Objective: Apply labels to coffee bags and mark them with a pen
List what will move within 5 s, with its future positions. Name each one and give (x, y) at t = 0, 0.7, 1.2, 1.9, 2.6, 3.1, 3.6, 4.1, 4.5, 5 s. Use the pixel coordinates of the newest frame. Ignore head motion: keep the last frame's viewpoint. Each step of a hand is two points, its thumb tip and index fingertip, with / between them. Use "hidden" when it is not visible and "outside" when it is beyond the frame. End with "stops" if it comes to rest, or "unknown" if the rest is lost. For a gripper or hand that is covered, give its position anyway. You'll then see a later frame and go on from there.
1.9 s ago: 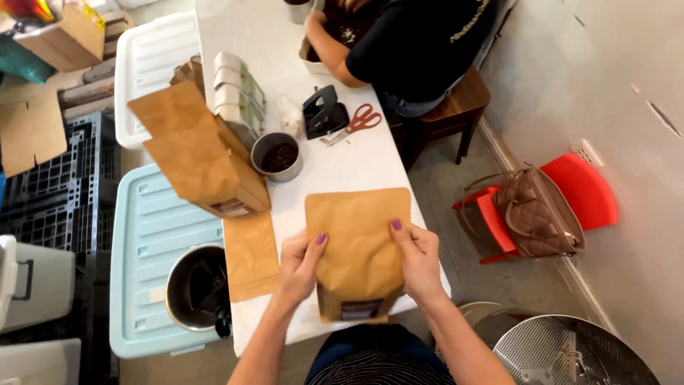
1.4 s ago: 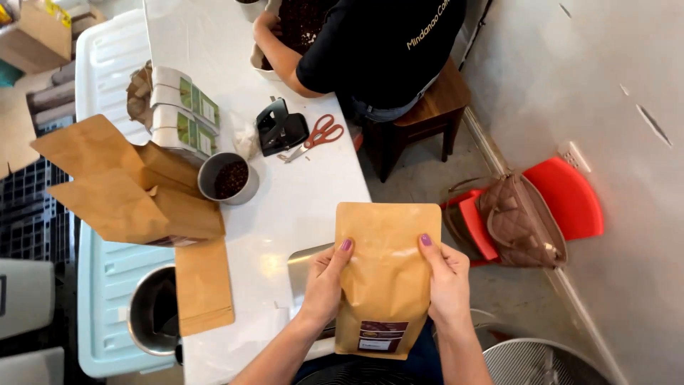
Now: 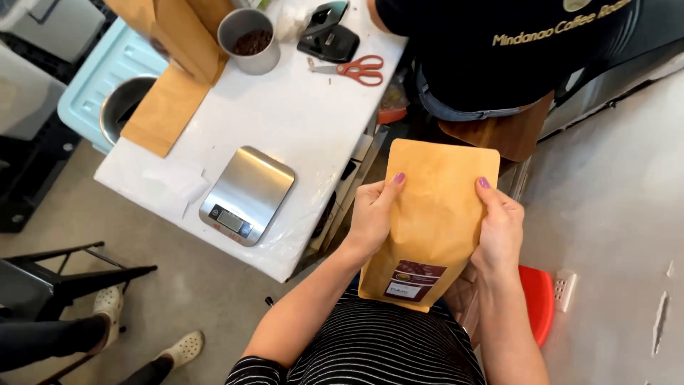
labeled kraft coffee bag: (432, 225) (389, 189) (389, 186) (340, 210) (363, 169) (347, 143) (341, 153) (342, 174) (291, 155) (173, 89)
black pen: hidden hidden hidden hidden hidden hidden hidden (455, 178) (383, 144) (228, 85)
left hand: (407, 174)/(412, 199) (353, 152)/(364, 170) (349, 156)/(356, 184) (292, 156)/(301, 163) (324, 127)/(334, 135) (302, 112)/(315, 121) (296, 119)/(307, 128) (285, 129)/(303, 143) (236, 100)/(256, 119) (144, 30)/(159, 48)
right hand: (480, 179)/(468, 193) (448, 153)/(436, 156) (447, 155)/(439, 157) (374, 138)/(362, 145) (385, 159)/(381, 166) (370, 152)/(373, 154) (395, 180)/(401, 178) (435, 161)/(423, 166) (349, 96)/(324, 102) (205, 34)/(205, 52)

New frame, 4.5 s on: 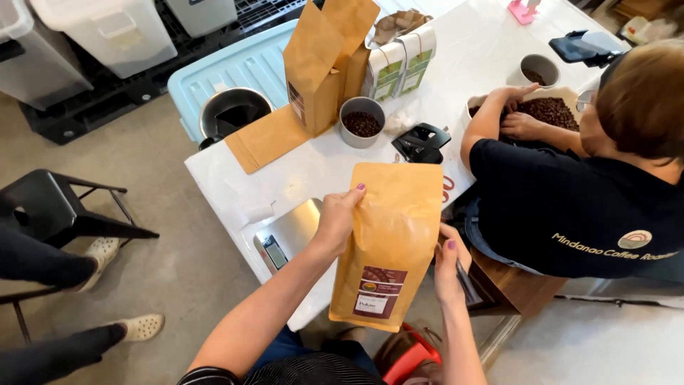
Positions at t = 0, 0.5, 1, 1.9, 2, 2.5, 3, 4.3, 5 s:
labeled kraft coffee bag: (388, 244) (316, 147) (326, 105) (286, 144) (286, 143) (280, 140) (285, 146) (279, 142) (286, 189)
black pen: (461, 275) (363, 171) (379, 164) (173, 195) (175, 189) (169, 189) (172, 184) (166, 200) (345, 200)
left hand: (367, 187)/(371, 204) (316, 99)/(318, 114) outside/(314, 22) (248, 126)/(276, 146) (247, 125)/(276, 146) (239, 124)/(270, 146) (237, 134)/(267, 154) (226, 135)/(264, 153) (258, 166)/(274, 187)
right hand: (453, 234)/(428, 222) (364, 131)/(357, 141) (389, 99)/(377, 112) (177, 174)/(189, 185) (182, 171)/(191, 177) (168, 168)/(182, 177) (196, 139)/(183, 167) (205, 152)/(177, 178) (358, 170)/(353, 169)

